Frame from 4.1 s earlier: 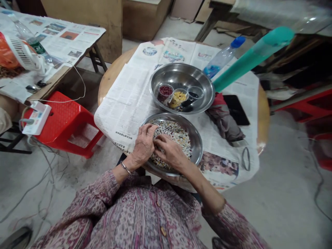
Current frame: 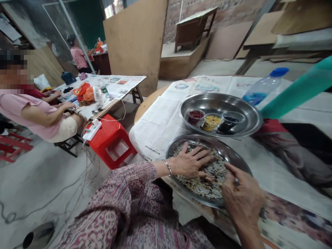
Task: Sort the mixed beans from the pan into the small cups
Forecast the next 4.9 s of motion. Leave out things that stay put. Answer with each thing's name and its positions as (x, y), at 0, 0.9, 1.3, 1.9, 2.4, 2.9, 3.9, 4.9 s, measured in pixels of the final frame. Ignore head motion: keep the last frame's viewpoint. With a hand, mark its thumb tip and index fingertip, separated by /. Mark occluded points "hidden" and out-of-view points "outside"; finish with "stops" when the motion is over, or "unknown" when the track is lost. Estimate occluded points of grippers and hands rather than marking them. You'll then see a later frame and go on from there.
mixed beans and white grains: (203, 170) (205, 168) (194, 160) (204, 167) (195, 158) (204, 165) (207, 164) (202, 158)
left hand: (210, 175)/(214, 157) (206, 176)/(209, 154) (220, 192)/(227, 175) (199, 181)/(199, 167) (219, 181)/(226, 180) (200, 154)/(205, 147) (194, 160)/(199, 163) (206, 180)/(209, 181)
right hand: (229, 173)/(223, 164) (232, 172)/(226, 163) (232, 174)/(226, 164) (229, 172)/(225, 164) (237, 173)/(229, 164) (227, 170)/(222, 160) (218, 173)/(207, 167) (230, 173)/(218, 162)

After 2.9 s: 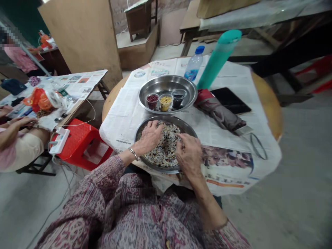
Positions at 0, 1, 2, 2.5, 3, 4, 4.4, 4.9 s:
left hand: (160, 135)/(163, 128) (157, 142)/(162, 143) (168, 155)/(171, 155) (153, 127)/(155, 129) (150, 98)/(151, 99) (160, 154)/(160, 157) (156, 135)/(158, 126) (172, 147)/(177, 144)
right hand: (179, 142)/(175, 135) (175, 146)/(167, 144) (181, 143)/(173, 138) (177, 142)/(172, 139) (176, 142)/(172, 139) (177, 142)/(172, 140) (177, 142)/(172, 140) (182, 140)/(176, 137)

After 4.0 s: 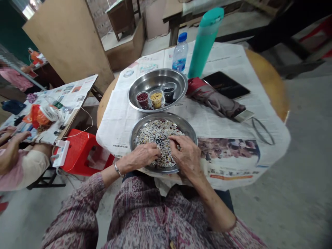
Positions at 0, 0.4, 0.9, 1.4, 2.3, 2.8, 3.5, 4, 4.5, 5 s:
left hand: (157, 155)/(158, 158) (151, 135)/(151, 126) (169, 146)/(173, 141) (156, 134)/(157, 134) (145, 137)/(149, 136) (160, 139)/(164, 137) (157, 151)/(159, 139) (151, 146)/(155, 146) (162, 147)/(168, 136) (154, 156)/(158, 158)

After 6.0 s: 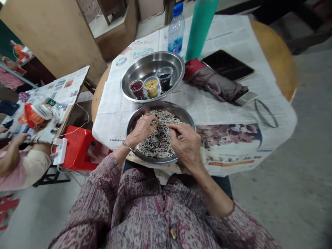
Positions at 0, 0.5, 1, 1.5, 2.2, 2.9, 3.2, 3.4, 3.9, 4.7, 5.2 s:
left hand: (156, 125)/(158, 122) (164, 146)/(169, 142) (141, 129)/(148, 128) (161, 135)/(166, 136) (162, 131)/(166, 133) (157, 138)/(161, 131) (160, 146)/(165, 148) (165, 151)/(171, 154) (145, 131)/(148, 126) (162, 128)/(161, 117) (164, 140)/(169, 141)

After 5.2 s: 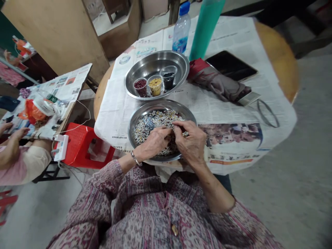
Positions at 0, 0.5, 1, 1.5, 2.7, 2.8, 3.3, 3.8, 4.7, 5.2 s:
left hand: (167, 138)/(171, 138) (156, 131)/(153, 121) (167, 141)/(171, 138) (158, 132)/(163, 126) (149, 128)/(155, 122) (152, 128)/(155, 123) (148, 129)/(154, 126) stops
right hand: (177, 126)/(170, 125) (177, 126)/(170, 124) (176, 126)/(170, 124) (167, 131)/(163, 124) (159, 124)/(155, 118) (159, 126)/(156, 121) (165, 132)/(162, 126) (161, 130)/(153, 130) (170, 148)/(173, 145) (164, 127)/(162, 122)

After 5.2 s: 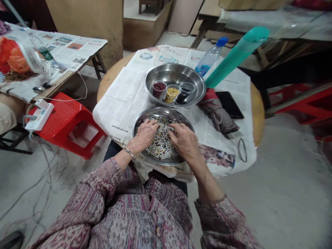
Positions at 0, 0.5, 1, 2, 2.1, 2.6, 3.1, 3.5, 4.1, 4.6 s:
mixed beans and white grains: (162, 139) (164, 135) (159, 138) (165, 135) (165, 135) (162, 140) (162, 137) (163, 136) (166, 134) (162, 137)
left hand: (151, 130)/(159, 128) (152, 130)/(159, 127) (146, 132)/(154, 131) (144, 130)/(155, 124) (145, 130)/(155, 124) (144, 131)/(155, 122) (144, 131)/(155, 122) (145, 131)/(156, 125) (144, 127)/(154, 121) (155, 135)/(155, 133)
right hand: (169, 132)/(167, 127) (157, 147)/(151, 145) (161, 134)/(158, 129) (149, 146)/(147, 142) (150, 142)/(147, 140) (154, 128)/(154, 120) (164, 140)/(158, 141) (163, 142)/(157, 140) (146, 146)/(144, 143) (171, 132)/(169, 128)

